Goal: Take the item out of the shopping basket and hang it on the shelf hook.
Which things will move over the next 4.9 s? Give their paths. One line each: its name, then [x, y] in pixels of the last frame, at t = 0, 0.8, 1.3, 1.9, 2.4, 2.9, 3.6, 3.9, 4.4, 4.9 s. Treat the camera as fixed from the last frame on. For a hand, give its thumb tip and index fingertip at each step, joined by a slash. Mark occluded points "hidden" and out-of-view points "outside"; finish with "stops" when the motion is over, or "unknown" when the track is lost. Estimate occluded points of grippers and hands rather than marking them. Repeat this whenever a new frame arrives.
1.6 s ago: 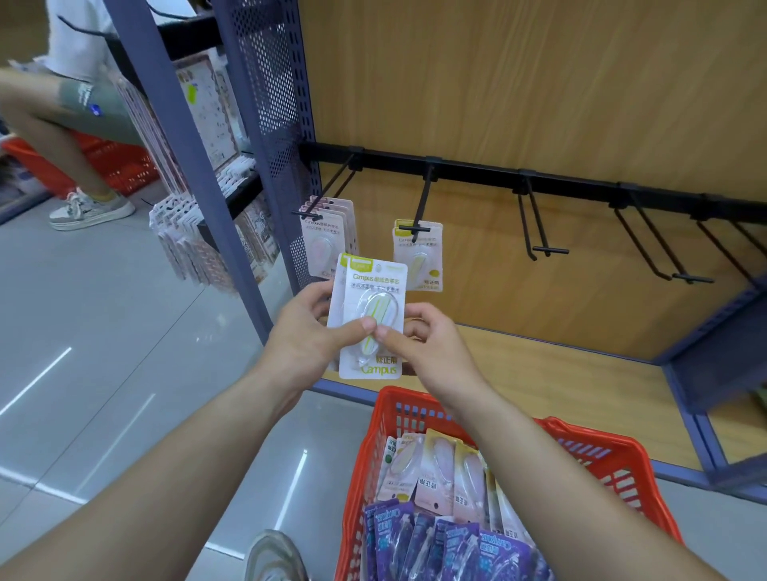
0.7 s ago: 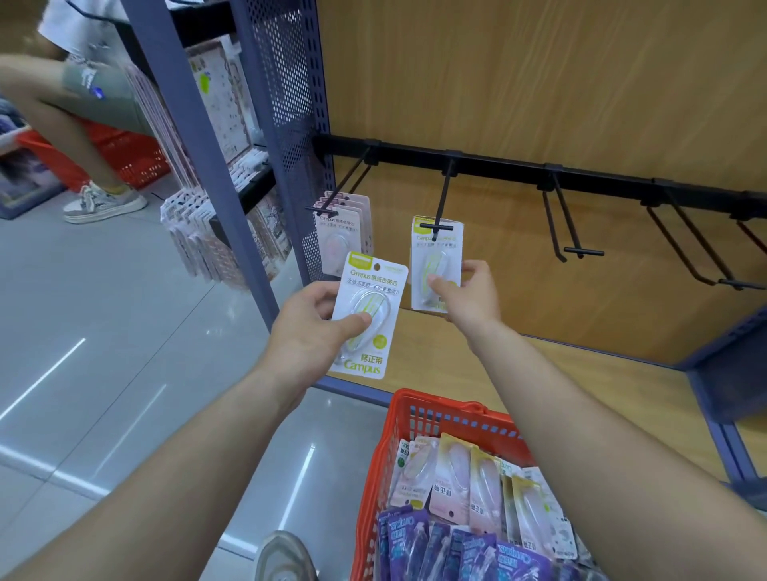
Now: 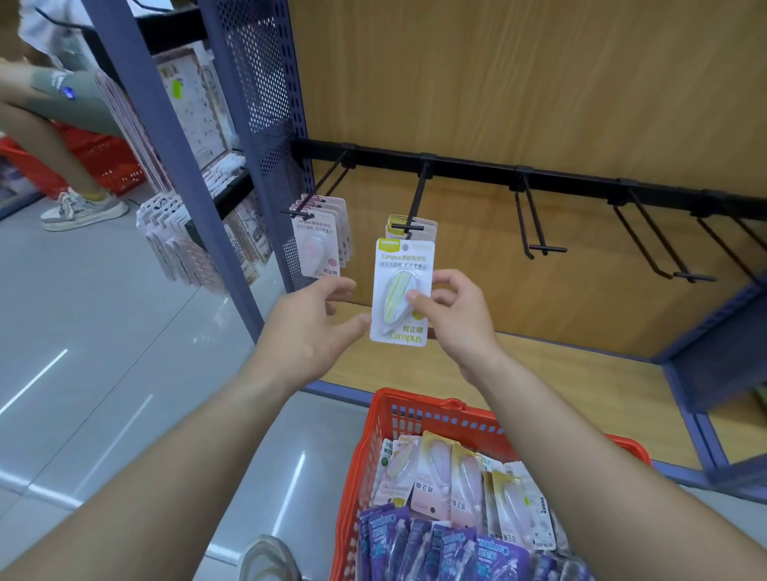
white and green correction tape pack: [401, 292] [405, 261] stops
pink and yellow correction tape pack: hidden hidden hidden hidden hidden [522, 516] [501, 506] [510, 507] [558, 466] [590, 518]
pink and yellow correction tape pack: [513, 508] [513, 508] [513, 508] [515, 506] [525, 505] [498, 486] [456, 470] [457, 473] [478, 478] outside
pink and yellow correction tape pack: [466, 485] [466, 485] [466, 485] [466, 485] [469, 484] [464, 465] [430, 442] [430, 442] [452, 431] hidden
pink and yellow correction tape pack: [433, 474] [433, 474] [433, 474] [449, 469] [449, 462] [457, 449] hidden hidden hidden hidden
left hand: [367, 313]/[354, 281] [407, 358]/[396, 331] [466, 515]/[450, 473] [466, 481]/[431, 438] [477, 494]/[444, 456] [464, 467]/[468, 448] [460, 463]/[436, 443] [459, 463]/[437, 444] [484, 474]/[463, 439] outside/[505, 515]
right hand: [410, 295]/[419, 286] [429, 341]/[445, 334] [555, 511]/[567, 512] [514, 491]/[506, 458] [518, 501]/[522, 472] [500, 473]/[505, 445] [499, 487]/[491, 460] [499, 501]/[499, 467] [568, 440]/[570, 440] [615, 528]/[632, 531]

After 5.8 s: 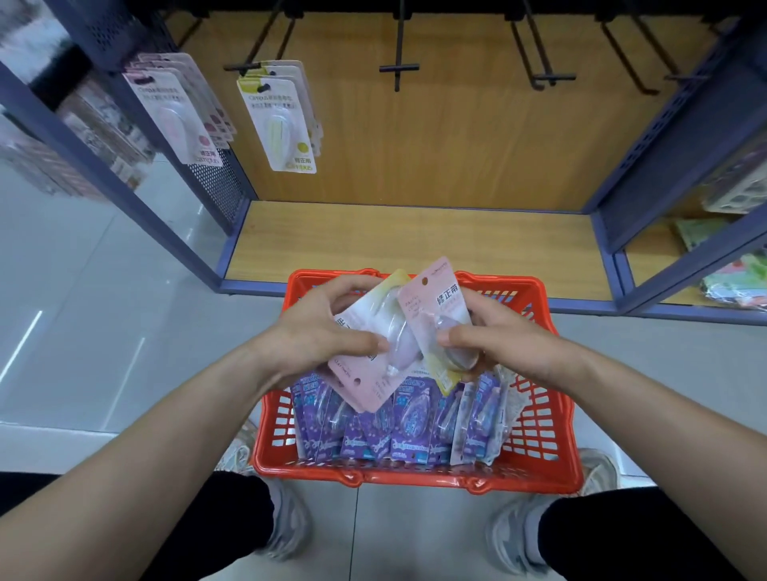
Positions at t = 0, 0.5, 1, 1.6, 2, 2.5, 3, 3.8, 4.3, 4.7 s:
pink and yellow correction tape pack: [441, 326] [442, 321] [436, 339] [445, 288] [401, 247] [346, 234] [345, 208] [386, 128] [351, 17] [351, 17]
pink and yellow correction tape pack: [378, 344] [395, 380] [376, 349] [391, 256] [311, 189] [162, 160] outside [136, 72] [118, 14] outside
pink and yellow correction tape pack: hidden hidden hidden hidden [288, 204] [234, 151] [176, 195] [246, 158] [270, 150] [295, 143]
left hand: [389, 354]/[390, 292] [401, 365]/[410, 299] [388, 320]/[364, 276] [382, 269]/[351, 238] [344, 190]/[324, 177] [316, 186]/[295, 161] [240, 228]/[230, 205] [303, 192]/[287, 172] [341, 179]/[323, 167] [355, 138]/[339, 147]
right hand: [435, 339]/[418, 308] [431, 321]/[417, 291] [420, 329]/[416, 304] [434, 266]/[427, 258] [391, 231]/[380, 232] [351, 218]/[340, 221] [377, 213]/[376, 208] [403, 137]/[408, 129] [370, 198]/[364, 190] [359, 204]/[380, 184]

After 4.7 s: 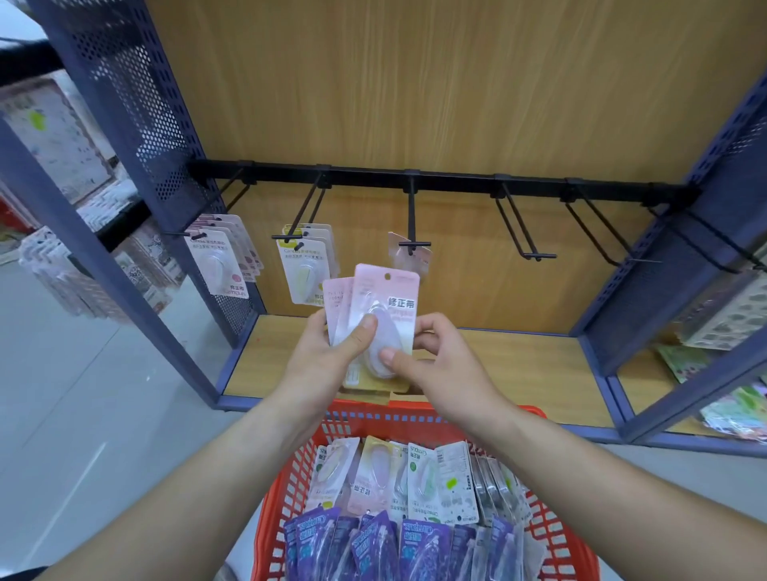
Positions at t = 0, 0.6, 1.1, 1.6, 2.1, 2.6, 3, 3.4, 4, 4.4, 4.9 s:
pink and yellow correction tape pack: [382, 328] [407, 285] [408, 253] [408, 253] [408, 253] hidden hidden hidden hidden hidden hidden
pink and yellow correction tape pack: [344, 305] [340, 334] [348, 335] [391, 302] [412, 292] [418, 239] hidden hidden hidden hidden hidden
pink and yellow correction tape pack: [331, 305] [307, 303] [316, 307] [338, 309] [350, 320] [398, 289] [403, 286] [404, 278] [408, 263] stops
left hand: [386, 311]/[364, 303] [338, 327]/[329, 305] [345, 329]/[333, 308] [347, 316]/[343, 303] [346, 318]/[341, 305] [392, 296]/[386, 276] [396, 287]/[398, 271] [395, 277]/[405, 266] [402, 357]/[380, 320] [371, 504]/[352, 463] [351, 473]/[329, 448]
right hand: [381, 355]/[399, 336] [419, 310]/[429, 294] [422, 297]/[440, 285] [397, 311]/[407, 300] [421, 297]/[431, 288] [439, 298]/[449, 298] [450, 325]/[460, 317] [436, 340]/[441, 328] [437, 383]/[447, 363] [463, 474]/[474, 462] [401, 465]/[401, 446]

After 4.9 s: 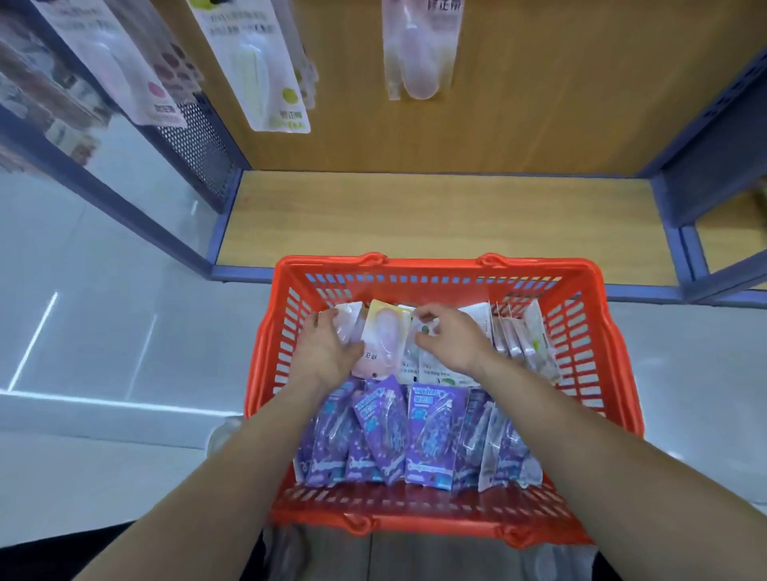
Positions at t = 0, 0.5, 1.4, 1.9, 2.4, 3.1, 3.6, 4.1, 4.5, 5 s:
pink and yellow correction tape pack: [382, 340] [394, 337] [394, 339] [413, 380] [451, 356] [439, 359] [433, 359] [436, 333] [483, 273] [535, 258]
white and green correction tape pack: [348, 323] [347, 332] [358, 343] [388, 338] [415, 333] [402, 335] [400, 331] [397, 307] [443, 240] [433, 232]
purple correction tape pack: hidden [332, 431] [332, 431] [332, 431] [315, 403] [348, 342] [358, 348] [370, 356] [374, 320] [367, 251]
left hand: [358, 344]/[333, 318] [354, 347]/[340, 321] [396, 355]/[383, 317] [399, 372]/[382, 308] [388, 416]/[362, 379] [345, 342]/[316, 315] [367, 357]/[353, 337] [381, 374]/[355, 345] [389, 335]/[376, 314] [402, 265]/[356, 211]
right hand: [415, 335]/[416, 314] [396, 344]/[409, 315] [402, 330]/[427, 282] [416, 397]/[405, 365] [440, 370]/[449, 339] [427, 368]/[424, 343] [417, 371]/[420, 335] [424, 346]/[431, 320] [461, 288]/[463, 267] [511, 300]/[508, 213]

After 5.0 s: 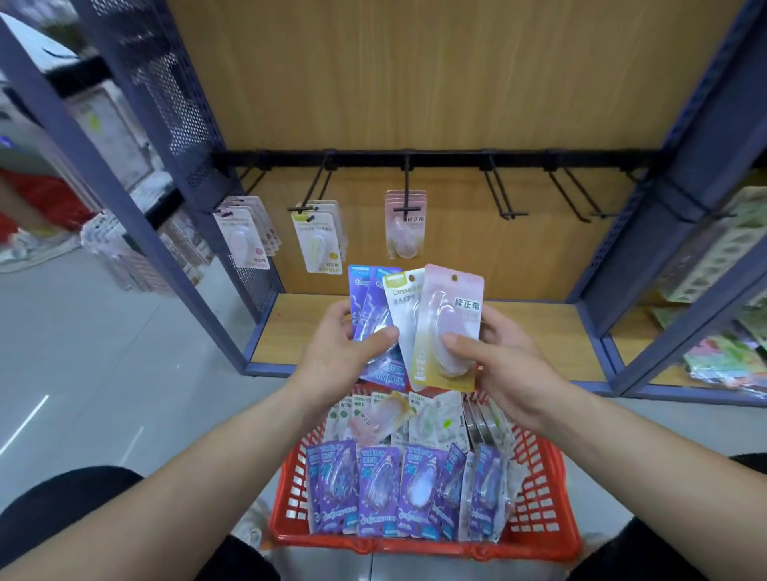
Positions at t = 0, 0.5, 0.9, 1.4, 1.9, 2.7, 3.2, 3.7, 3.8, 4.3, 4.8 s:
pink and yellow correction tape pack: [448, 328] [441, 295] [415, 256] [411, 246] [403, 230] stops
white and green correction tape pack: [405, 314] [370, 312] [338, 298] [329, 293] [317, 294] [310, 251] [293, 223] hidden hidden hidden hidden
purple correction tape pack: [379, 329] [334, 295] [301, 280] [290, 274] [275, 280] [251, 297] [295, 282] [448, 261] [478, 262] [510, 243] [529, 215]
purple correction tape pack: hidden hidden hidden hidden hidden [240, 283] [285, 275] [397, 273] [410, 279] [436, 282] [474, 272]
left hand: [395, 332]/[375, 311] [359, 314]/[342, 293] [329, 303]/[314, 283] [322, 294]/[308, 279] [309, 297]/[293, 282] [263, 299]/[250, 291] [309, 293]/[291, 283] [407, 281]/[398, 270] [415, 282]/[408, 271] [443, 286]/[442, 272] [478, 276]/[469, 263]
right hand: [438, 343]/[440, 312] [436, 296]/[433, 276] [410, 257]/[416, 237] [406, 243]/[402, 224] [333, 306]/[338, 295] [316, 259]/[331, 253] [338, 265]/[333, 281] [455, 269]/[464, 260] [483, 269]/[491, 258] [516, 244]/[521, 231] [530, 264]/[538, 264]

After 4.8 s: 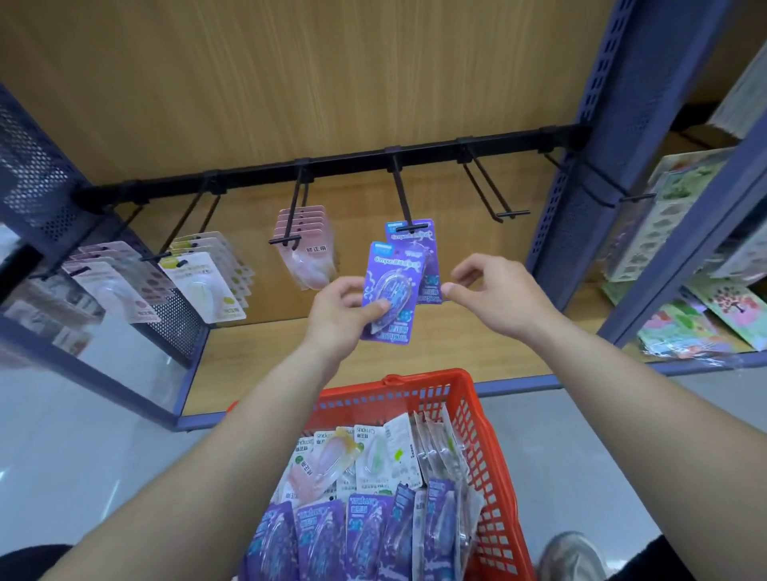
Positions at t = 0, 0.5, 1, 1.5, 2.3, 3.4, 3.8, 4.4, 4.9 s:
purple correction tape pack: [393, 292] [401, 270] [399, 244] [407, 240] stops
bunch of purple correction tape packs: [419, 529] [419, 529] [419, 529] [419, 529] [419, 538] [379, 535] [375, 542] [371, 543] [361, 526]
left hand: [386, 305]/[375, 290] [400, 281]/[388, 270] [400, 253]/[378, 249] [384, 457]/[371, 440] [386, 532]/[369, 489] [358, 521]/[353, 480] [376, 537]/[354, 479] [377, 563]/[353, 515] [367, 535]/[357, 487]
right hand: [440, 284]/[453, 279] [463, 301]/[472, 295] [458, 322]/[466, 314] [450, 446]/[458, 430] [430, 506]/[432, 492] [372, 493]/[375, 488] [372, 498]/[374, 494] [372, 523]/[367, 488] [372, 522]/[354, 462]

